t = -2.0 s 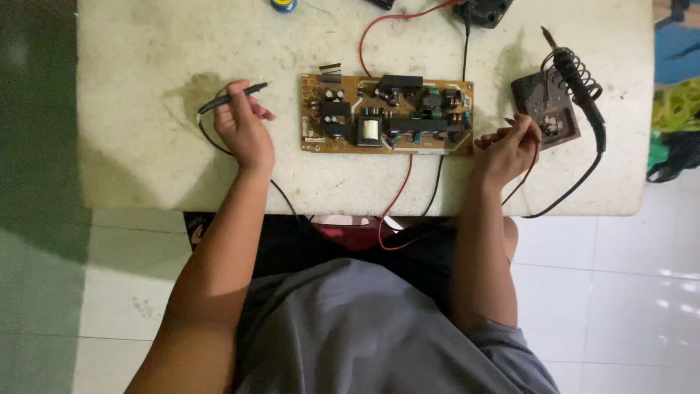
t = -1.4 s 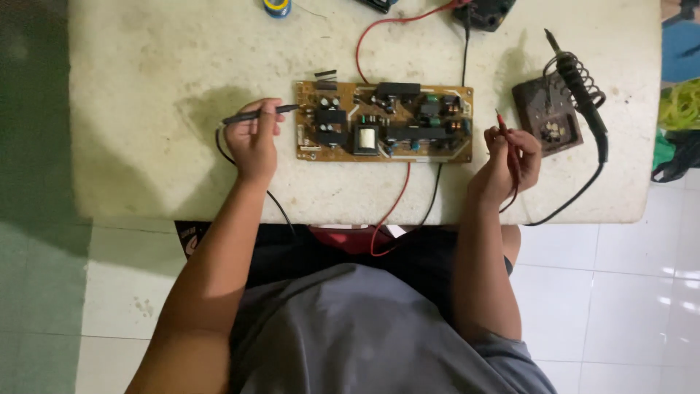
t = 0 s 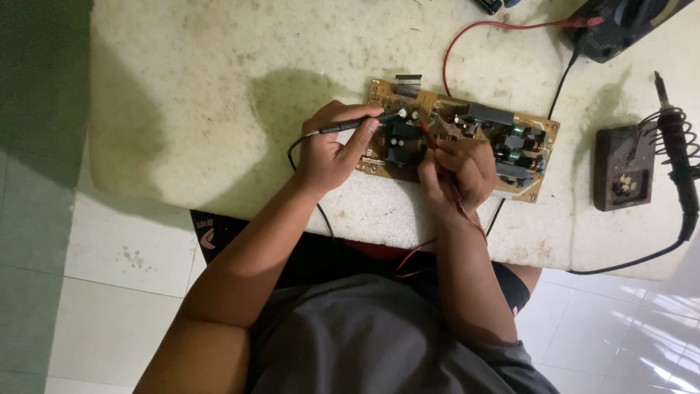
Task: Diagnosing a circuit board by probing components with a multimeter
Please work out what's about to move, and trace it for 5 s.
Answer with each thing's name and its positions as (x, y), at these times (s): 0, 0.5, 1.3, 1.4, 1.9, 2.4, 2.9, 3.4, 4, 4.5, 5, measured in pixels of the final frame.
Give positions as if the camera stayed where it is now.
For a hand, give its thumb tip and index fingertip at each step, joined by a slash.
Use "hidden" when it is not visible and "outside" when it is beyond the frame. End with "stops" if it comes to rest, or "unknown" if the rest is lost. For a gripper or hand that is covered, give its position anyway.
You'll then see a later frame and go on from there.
red multimeter probe: (436, 151) (436, 151) (433, 149) (434, 149) (433, 152) (433, 151) (434, 151) (434, 151) (522, 157) (484, 150) (478, 152)
right hand: (431, 148)/(434, 158) (430, 147)/(434, 158) (431, 146)/(433, 157) (428, 146)/(431, 156) (427, 147)/(429, 156) (427, 147)/(428, 158) (426, 147)/(429, 157) (427, 149)/(429, 158) (522, 155)/(535, 166) (483, 150)/(491, 160) (475, 151)/(476, 162)

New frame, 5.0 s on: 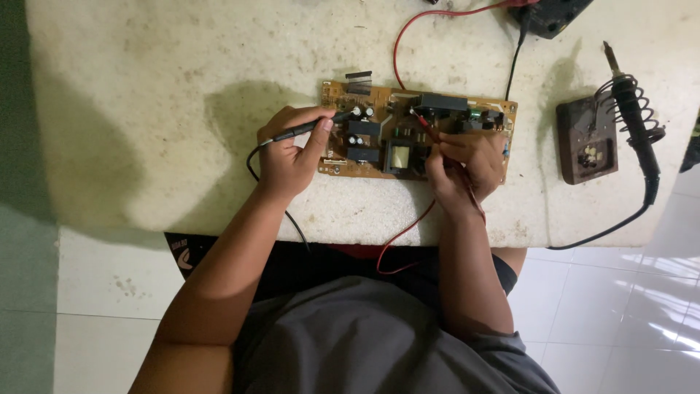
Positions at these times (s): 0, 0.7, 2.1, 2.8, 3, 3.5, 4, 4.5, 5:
red multimeter probe: (439, 140) (437, 142) (437, 142) (447, 144) stops
right hand: (436, 139)/(438, 150) (435, 138)/(437, 150) (435, 140)/(435, 151) (444, 146)/(445, 157) (444, 154)/(449, 157) (448, 144)/(448, 156) stops

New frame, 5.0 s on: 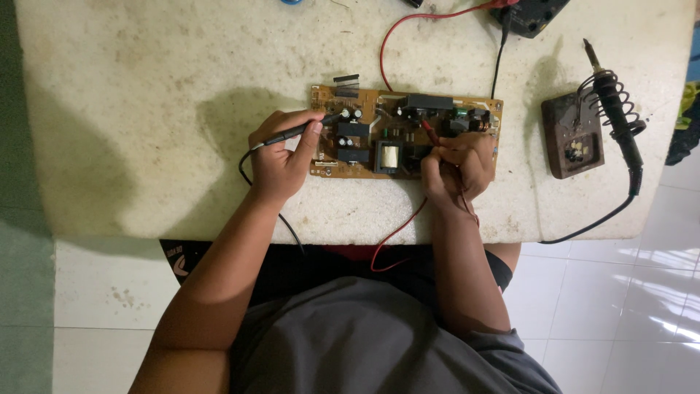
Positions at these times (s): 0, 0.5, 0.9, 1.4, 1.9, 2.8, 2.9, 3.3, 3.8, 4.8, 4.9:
red multimeter probe: (440, 148) (438, 148) (435, 148) (434, 147) (434, 147) (434, 148) (453, 150) (458, 146) (456, 146) (456, 148) (451, 153)
right hand: (440, 145)/(439, 154) (433, 142)/(436, 153) (432, 144)/(435, 154) (432, 143)/(433, 154) (432, 143)/(434, 153) (434, 144)/(433, 155) (450, 148)/(445, 157) (456, 146)/(458, 153) (457, 145)/(457, 151) (456, 147)/(455, 156) (453, 148)/(449, 157)

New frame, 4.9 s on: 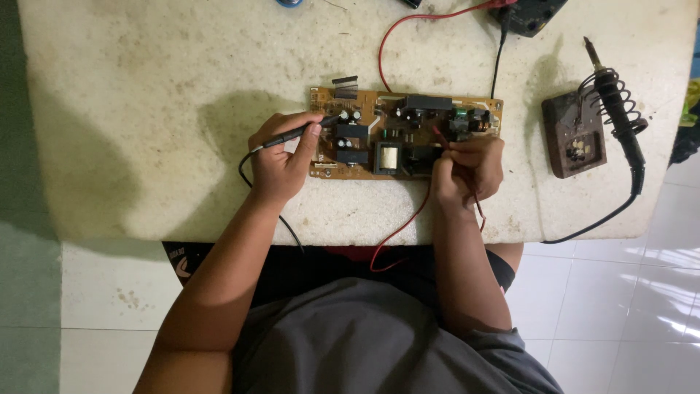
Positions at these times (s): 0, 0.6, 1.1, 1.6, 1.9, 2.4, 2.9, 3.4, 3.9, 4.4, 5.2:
red multimeter probe: (452, 153) (446, 157) (445, 155) (445, 156) (445, 156) (437, 148) stops
left hand: (320, 123)/(322, 118) (319, 123)/(322, 119) (319, 124)/(321, 119) (319, 124)/(321, 118) (319, 125)/(321, 118) (320, 125)/(323, 118) (319, 124)/(323, 120) (319, 124)/(321, 119) (316, 125)/(320, 120) (311, 134)/(319, 138) (316, 134)/(321, 140)
right hand: (454, 148)/(450, 156) (445, 146)/(444, 153) (447, 148)/(445, 157) (448, 148)/(446, 156) (447, 148)/(445, 156) (433, 143)/(437, 153) stops

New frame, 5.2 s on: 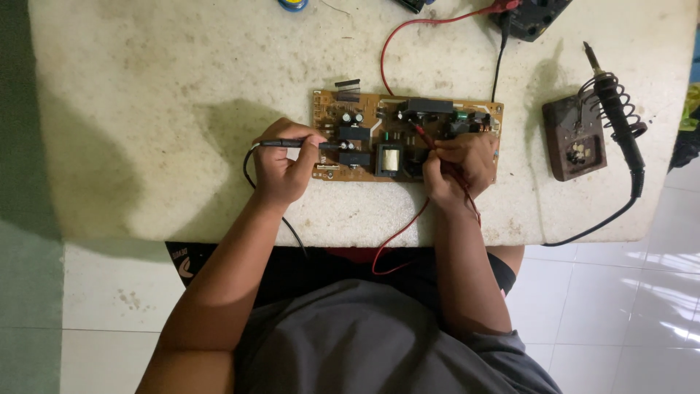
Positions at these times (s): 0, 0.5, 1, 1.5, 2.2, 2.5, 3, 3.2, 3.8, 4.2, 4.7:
black multimeter probe: (300, 143) (300, 143) (300, 143) (301, 143) (299, 144) (298, 145) (298, 143) (287, 140) (276, 141) (295, 136) (299, 137)
red multimeter probe: (436, 150) (437, 149) (412, 174) (384, 178) (388, 161) (383, 172) stops
left hand: (318, 136)/(324, 141) (317, 135)/(324, 140) (316, 134)/(321, 142) (317, 135)/(321, 140) (318, 136)/(320, 143) (316, 137)/(320, 142) (315, 135)/(321, 141) (303, 129)/(312, 135) (292, 127)/(298, 138) (313, 128)/(318, 126) (319, 128)/(321, 124)
right hand: (434, 145)/(437, 154) (434, 143)/(437, 154) (407, 196)/(404, 188) (377, 176)/(379, 185) (382, 170)/(387, 173) (372, 170)/(380, 175) (363, 164)/(370, 172) stops

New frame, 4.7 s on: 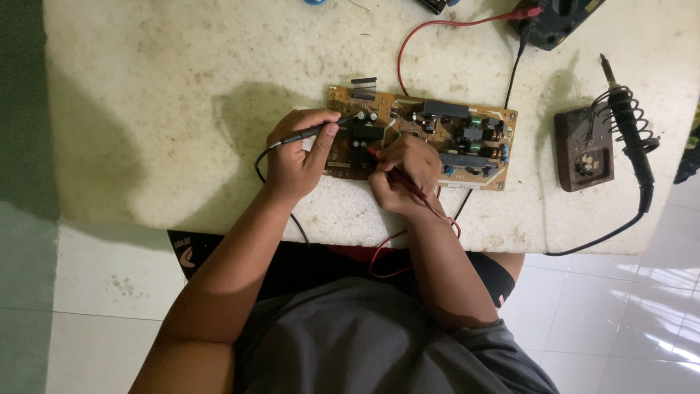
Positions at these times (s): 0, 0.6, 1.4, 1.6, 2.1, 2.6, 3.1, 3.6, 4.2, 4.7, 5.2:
red multimeter probe: (394, 170) (393, 169) (394, 169) (393, 169) (393, 169) (468, 128) (445, 135) stops
left hand: (334, 123)/(336, 119) (336, 124)/(338, 120) (336, 124)/(339, 119) (336, 124)/(339, 118) (335, 124)/(338, 118) (336, 124)/(339, 118) (333, 122)/(336, 116) (333, 121)/(335, 116) (332, 135)/(336, 137) stops
right hand: (375, 161)/(384, 170) (378, 161)/(385, 171) (378, 161)/(386, 171) (378, 161)/(385, 171) (378, 163)/(384, 171) (451, 125)/(465, 136) (436, 129)/(446, 137) (432, 130)/(441, 139) stops

